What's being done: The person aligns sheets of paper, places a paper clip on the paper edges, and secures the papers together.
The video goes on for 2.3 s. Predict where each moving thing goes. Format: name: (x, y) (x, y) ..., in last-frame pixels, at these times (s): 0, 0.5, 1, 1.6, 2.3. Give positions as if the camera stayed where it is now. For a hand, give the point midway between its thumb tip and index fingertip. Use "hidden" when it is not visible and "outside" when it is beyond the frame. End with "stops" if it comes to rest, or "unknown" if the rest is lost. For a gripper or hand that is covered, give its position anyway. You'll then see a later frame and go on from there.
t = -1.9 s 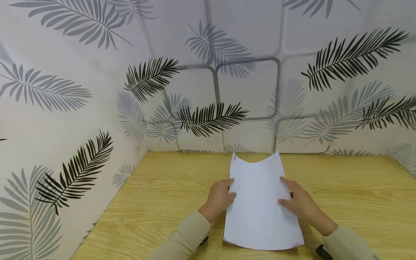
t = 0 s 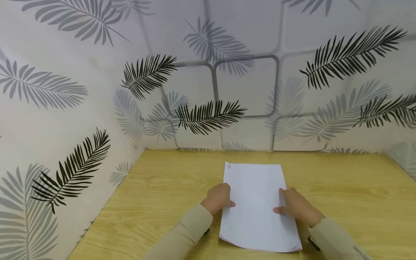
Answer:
paper-clipped stack of white sheets: (256, 204) (254, 198) (253, 195) (253, 193) hidden
left hand: (230, 195) (229, 190) (229, 187) (229, 187) unknown
right hand: (273, 195) (270, 190) stops

